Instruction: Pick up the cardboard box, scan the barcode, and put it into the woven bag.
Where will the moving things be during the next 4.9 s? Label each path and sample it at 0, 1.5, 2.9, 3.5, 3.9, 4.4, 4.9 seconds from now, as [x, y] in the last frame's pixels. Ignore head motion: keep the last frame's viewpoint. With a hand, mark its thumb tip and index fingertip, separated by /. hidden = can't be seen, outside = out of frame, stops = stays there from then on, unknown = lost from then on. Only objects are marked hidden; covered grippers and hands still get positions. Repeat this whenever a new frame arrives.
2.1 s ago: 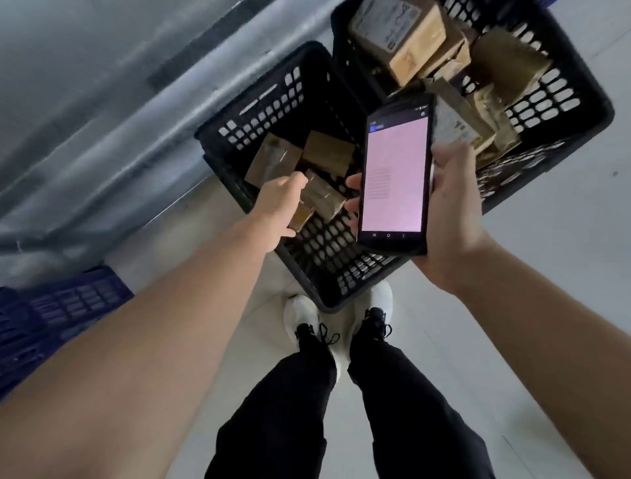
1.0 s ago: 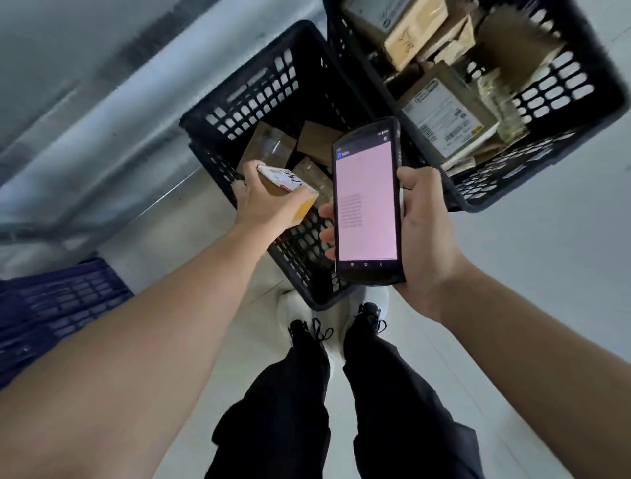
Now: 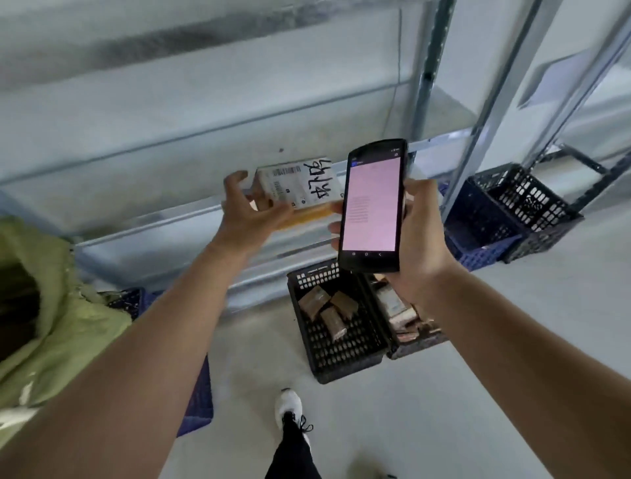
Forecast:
black handheld barcode scanner: [373, 206] outside hidden hidden hidden outside outside
small box with yellow tape: [298, 192] outside outside outside outside [43, 175] outside
left hand: [291, 204]/[251, 173] outside outside outside outside outside outside
right hand: [401, 183]/[347, 189] outside unknown

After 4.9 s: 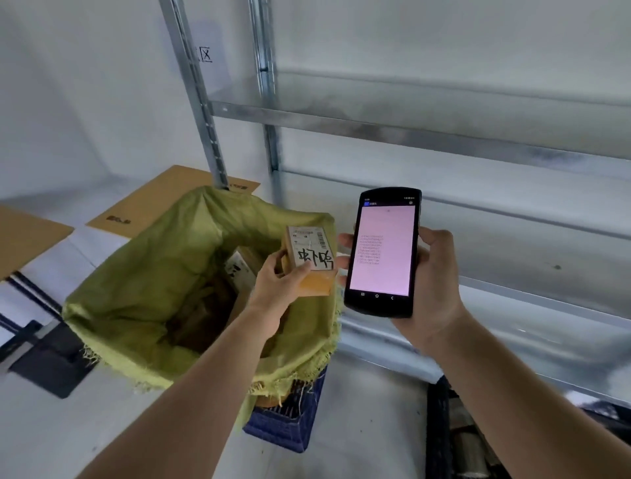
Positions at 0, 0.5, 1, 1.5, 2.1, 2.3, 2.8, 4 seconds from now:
black handheld barcode scanner: [383, 252] [325, 221] [374, 252] [541, 381] outside outside [576, 472] [576, 469]
small box with yellow tape: [309, 260] [277, 267] [278, 272] stops
small box marked 8825: [470, 453] [470, 453] [470, 453] [470, 453] [470, 453] [470, 453] [470, 453] [508, 432]
left hand: [314, 264]/[293, 251] [254, 235]/[247, 236] [318, 234]/[324, 237] [465, 312]/[462, 315] [575, 415]/[564, 415] [560, 420]/[558, 424] [499, 447]/[487, 440] [502, 431]/[493, 412]
right hand: [415, 233]/[363, 230] [343, 203]/[313, 204] [399, 242]/[367, 233] [585, 385]/[535, 354] outside outside [593, 473]/[560, 458] [593, 471]/[556, 454]

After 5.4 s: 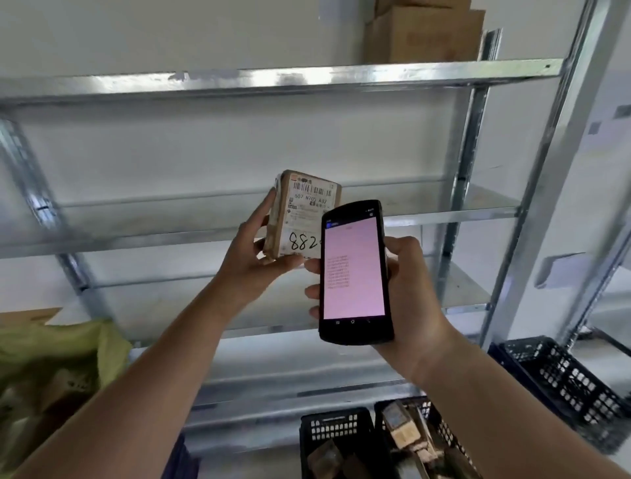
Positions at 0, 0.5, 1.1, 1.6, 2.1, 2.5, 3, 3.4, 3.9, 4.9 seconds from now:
black handheld barcode scanner: [354, 273] [361, 260] [368, 279] [371, 281] [120, 323] outside outside outside outside outside
small box marked 8825: [304, 216] [308, 182] [313, 176] [299, 186] [8, 324] outside outside outside outside hidden
left hand: [303, 262]/[277, 193] [303, 237]/[286, 152] [312, 235]/[292, 145] [297, 240]/[274, 150] [53, 370]/[9, 291] outside outside outside outside/[7, 340] [254, 425]/[262, 428]
right hand: [379, 239]/[326, 243] [387, 211]/[313, 221] [391, 215]/[294, 231] [403, 221]/[312, 230] [142, 286]/[86, 295] outside outside outside [8, 329]/outside [300, 476]/[271, 462]

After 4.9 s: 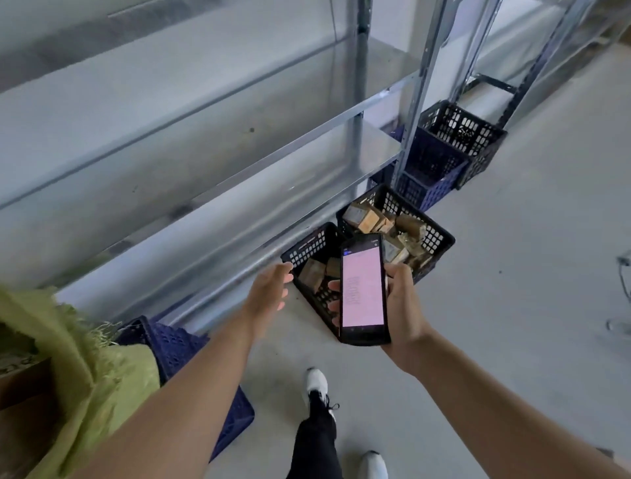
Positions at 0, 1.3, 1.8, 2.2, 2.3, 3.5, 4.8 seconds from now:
black handheld barcode scanner: [364, 289] [348, 250] [348, 262] [352, 266] [353, 267] [351, 250] [499, 21]
cardboard box with clear tape: [312, 275] [312, 275] [313, 269] [320, 277] [322, 280] [328, 247] outside
left hand: [288, 266]/[293, 266] [323, 269]/[318, 263] [321, 284]/[308, 260] [329, 281]/[311, 270] [330, 282]/[313, 271] [333, 249]/[315, 234] [374, 69]/outside
right hand: [384, 268]/[343, 277] [350, 241]/[341, 248] [351, 253]/[342, 258] [355, 256]/[345, 262] [357, 258]/[346, 263] [356, 239]/[343, 247] outside

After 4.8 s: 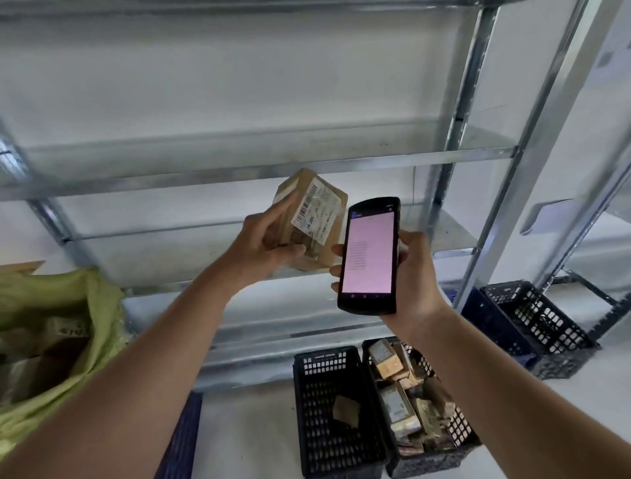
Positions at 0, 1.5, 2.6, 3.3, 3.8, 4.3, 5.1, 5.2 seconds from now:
black handheld barcode scanner: [370, 256] [382, 191] outside [1, 255] outside [127, 346] [365, 375] [377, 371]
cardboard box with clear tape: [309, 219] [290, 118] outside [4, 323] outside outside hidden hidden
left hand: [302, 252]/[301, 194] [286, 166]/[277, 71] outside outside outside [130, 292]/[152, 294] [344, 342]/[349, 346] [350, 344]/[354, 347]
right hand: [395, 234]/[348, 232] [423, 136]/[323, 142] outside [10, 238]/outside outside [143, 337]/[135, 327] [385, 373]/[362, 363] [393, 367]/[370, 358]

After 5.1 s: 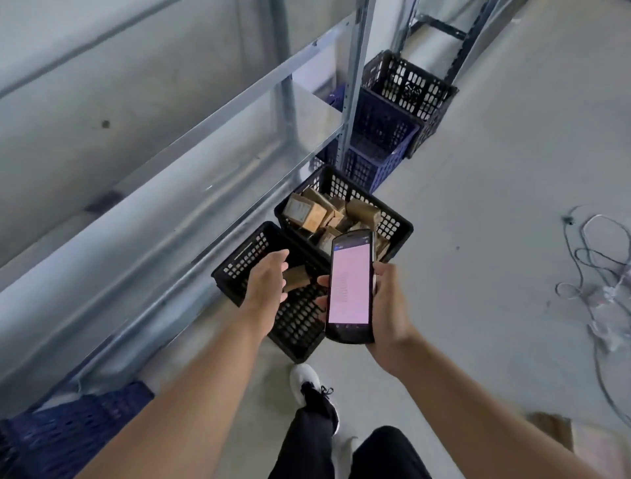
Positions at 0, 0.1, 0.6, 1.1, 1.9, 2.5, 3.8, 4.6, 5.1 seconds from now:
black handheld barcode scanner: [351, 286] [351, 262] [316, 240] [308, 252] [299, 245] [371, 182] hidden hidden hidden
plain brown box with white label: [296, 278] [296, 278] [296, 278] [297, 278] [267, 266] [235, 210] hidden hidden hidden
left hand: [284, 252]/[289, 250] [287, 244]/[292, 242] [289, 258]/[290, 258] [293, 288]/[288, 270] [264, 273]/[266, 270] [207, 247]/[220, 226] unknown
right hand: [376, 267]/[334, 271] [369, 243]/[333, 251] [322, 230]/[306, 242] [313, 244]/[298, 253] [310, 231]/[284, 245] [396, 125]/[332, 166] unknown

